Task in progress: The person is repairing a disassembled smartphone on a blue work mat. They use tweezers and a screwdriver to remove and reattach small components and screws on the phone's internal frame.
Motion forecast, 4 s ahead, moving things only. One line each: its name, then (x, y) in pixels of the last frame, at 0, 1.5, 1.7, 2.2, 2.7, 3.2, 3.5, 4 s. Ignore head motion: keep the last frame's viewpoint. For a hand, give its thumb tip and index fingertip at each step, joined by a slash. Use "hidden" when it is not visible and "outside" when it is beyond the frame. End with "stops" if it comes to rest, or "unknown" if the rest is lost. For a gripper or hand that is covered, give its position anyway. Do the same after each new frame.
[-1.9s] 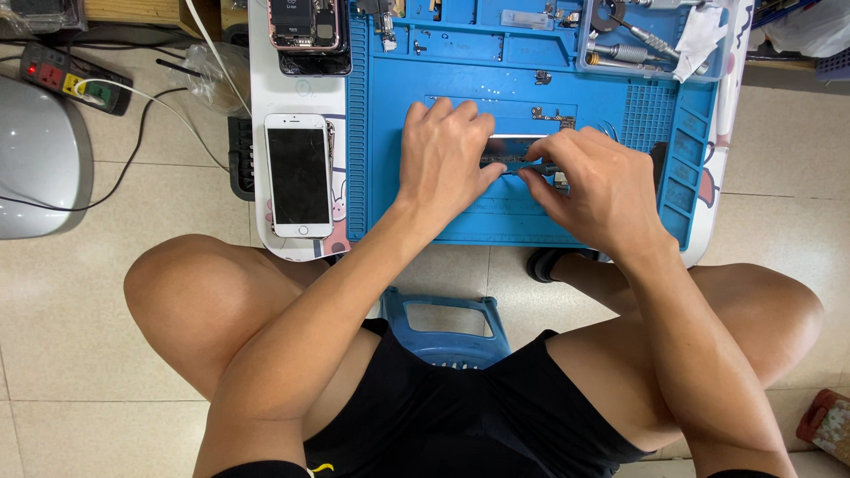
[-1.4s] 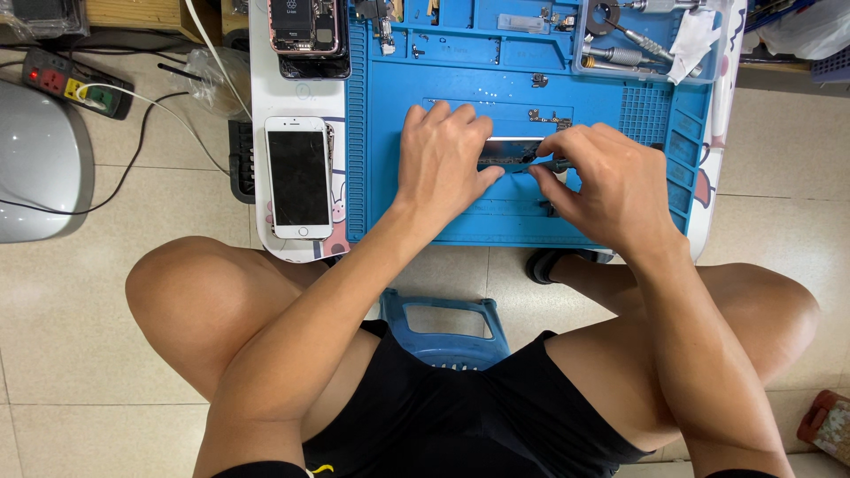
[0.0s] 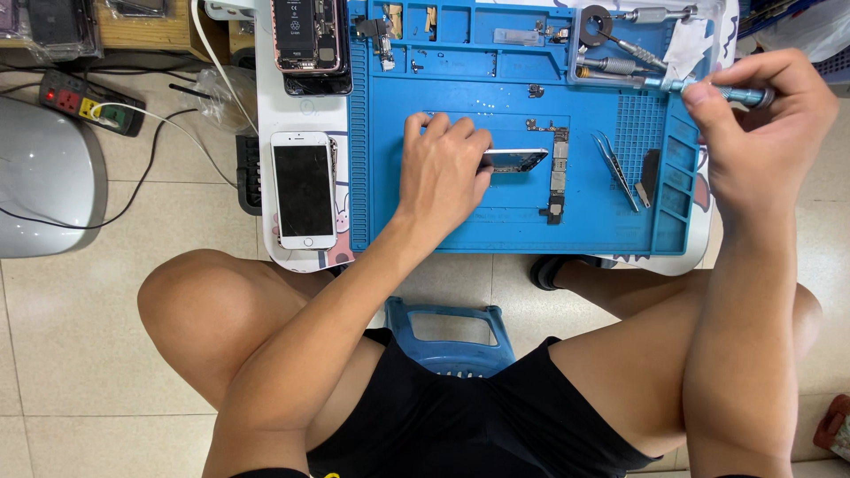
light blue precision screwdriver: (709, 92) (646, 56) stops
curved metal tweezers: (618, 171) (623, 154) (636, 142) (551, 175) (541, 177) (537, 178) (532, 179) (547, 67)
right hand: (693, 80)/(719, 77) (604, 161)/(620, 160) (612, 151)/(623, 152) (539, 179)/(539, 176) (534, 178)/(532, 174) (534, 177)/(530, 175) (536, 176)/(529, 178) (554, 73)/(548, 64)

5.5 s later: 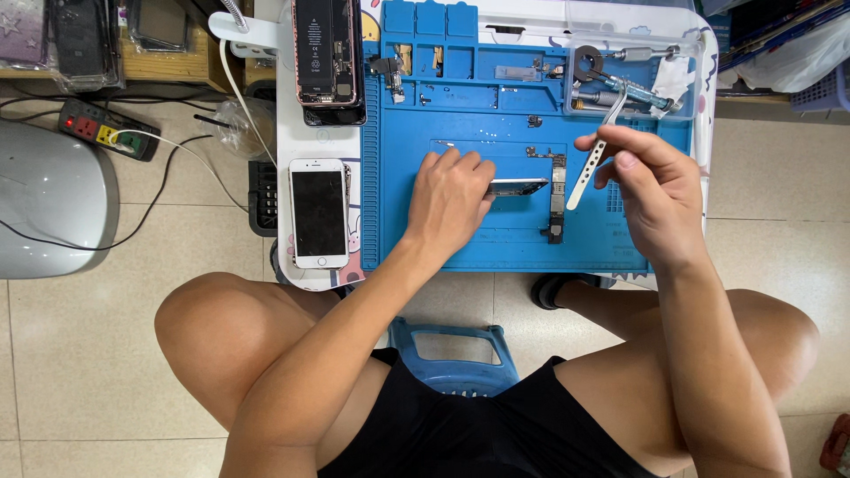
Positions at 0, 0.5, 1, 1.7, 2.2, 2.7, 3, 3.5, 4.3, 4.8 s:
curved metal tweezers: (595, 151) (578, 197) (548, 213) (543, 210) (542, 209) (553, 202) (618, 120) (582, 98) (580, 99) (597, 99)
right hand: (619, 156)/(601, 132) (549, 202)/(554, 193) (538, 214)/(533, 209) (522, 208)/(525, 205) (521, 208)/(524, 204) (529, 204)/(528, 203) (593, 111)/(585, 117) (564, 86)/(565, 90) (562, 87)/(564, 91) (572, 88)/(569, 94)

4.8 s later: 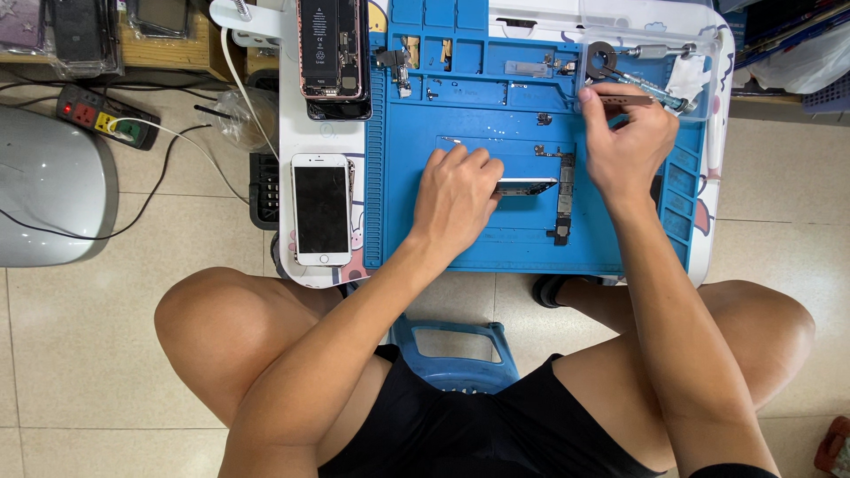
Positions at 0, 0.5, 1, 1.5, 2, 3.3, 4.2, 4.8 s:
curved metal tweezers: (612, 100) (570, 212) (546, 211) (545, 210) (595, 192) (590, 95) stops
right hand: (587, 88)/(584, 94) (543, 210)/(550, 210) (530, 208)/(532, 205) (527, 207)/(530, 205) (563, 191)/(568, 191) (565, 84)/(566, 88) stops

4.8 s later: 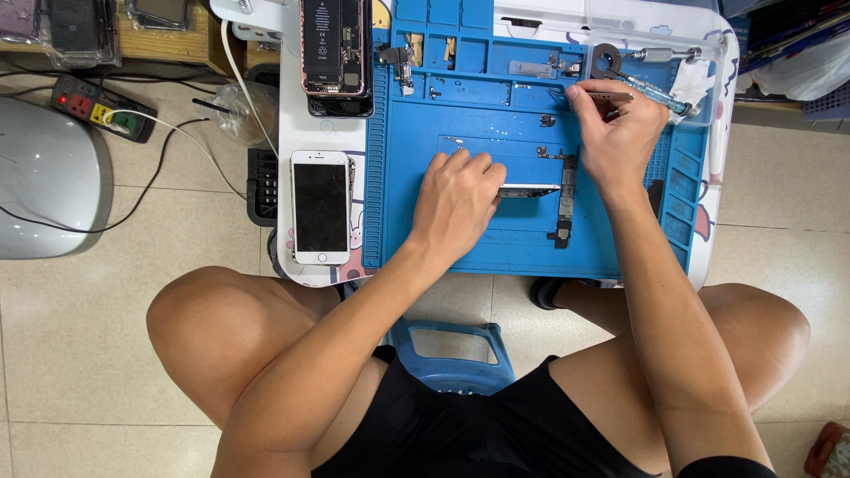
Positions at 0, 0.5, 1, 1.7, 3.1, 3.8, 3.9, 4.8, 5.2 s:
light blue precision screwdriver: (653, 93) (653, 93) (653, 93) (653, 93) (651, 93) (603, 191) (571, 198) (545, 195) (541, 191)
curved metal tweezers: (592, 97) (596, 95) (655, 132) (629, 182) (630, 167) stops
left hand: (492, 196)/(488, 190) (490, 195)/(488, 190) (462, 186)/(488, 191) (455, 188)/(487, 189) (479, 188)/(507, 179) (478, 191)/(493, 191) (484, 188)/(505, 178) stops
right hand: (573, 84)/(573, 86) (576, 85)/(577, 89) (630, 119)/(628, 112) (620, 205)/(615, 196) (662, 103)/(673, 96) (620, 184)/(620, 173) (575, 190)/(575, 184) (534, 189)/(534, 188) (534, 187)/(532, 183)

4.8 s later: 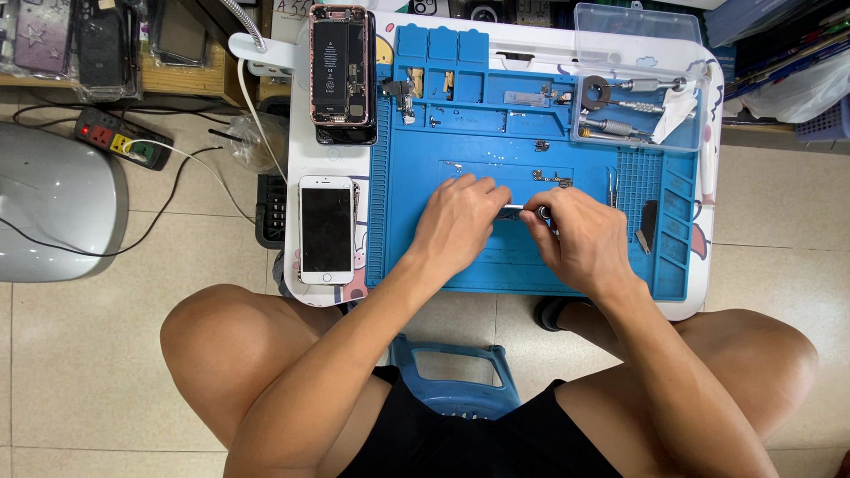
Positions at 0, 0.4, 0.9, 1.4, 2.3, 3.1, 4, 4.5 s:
light blue precision screwdriver: (539, 215) (535, 212) (519, 202) (521, 204) stops
right hand: (529, 210)/(529, 209) (529, 208)/(527, 204) (520, 192)/(522, 185) (523, 192)/(520, 183) (519, 199)/(517, 188) (519, 203)/(516, 188) (520, 206)/(518, 191) (522, 205)/(521, 194)

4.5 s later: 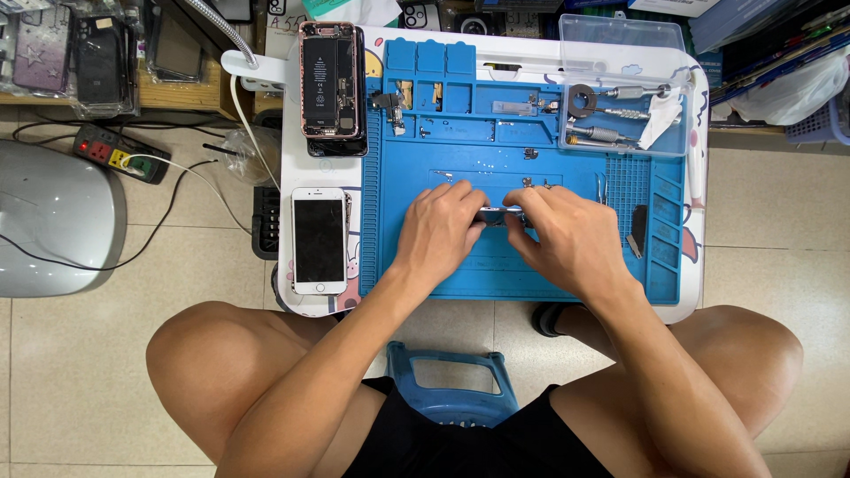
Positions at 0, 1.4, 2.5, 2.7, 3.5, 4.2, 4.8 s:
light blue precision screwdriver: (514, 216) (521, 228) (523, 229) (526, 228) (542, 222) (529, 220) (510, 219)
left hand: (479, 226)/(481, 209) (478, 227)/(482, 210) (487, 234)/(481, 205) (487, 236)/(481, 206) (498, 236)/(482, 203) (473, 230)/(481, 205) (457, 219)/(477, 211)
right hand: (511, 213)/(509, 202) (512, 229)/(512, 218) (516, 234)/(517, 223) (522, 232)/(522, 220) (534, 221)/(535, 209) (518, 218)/(518, 202) (500, 221)/(498, 206)

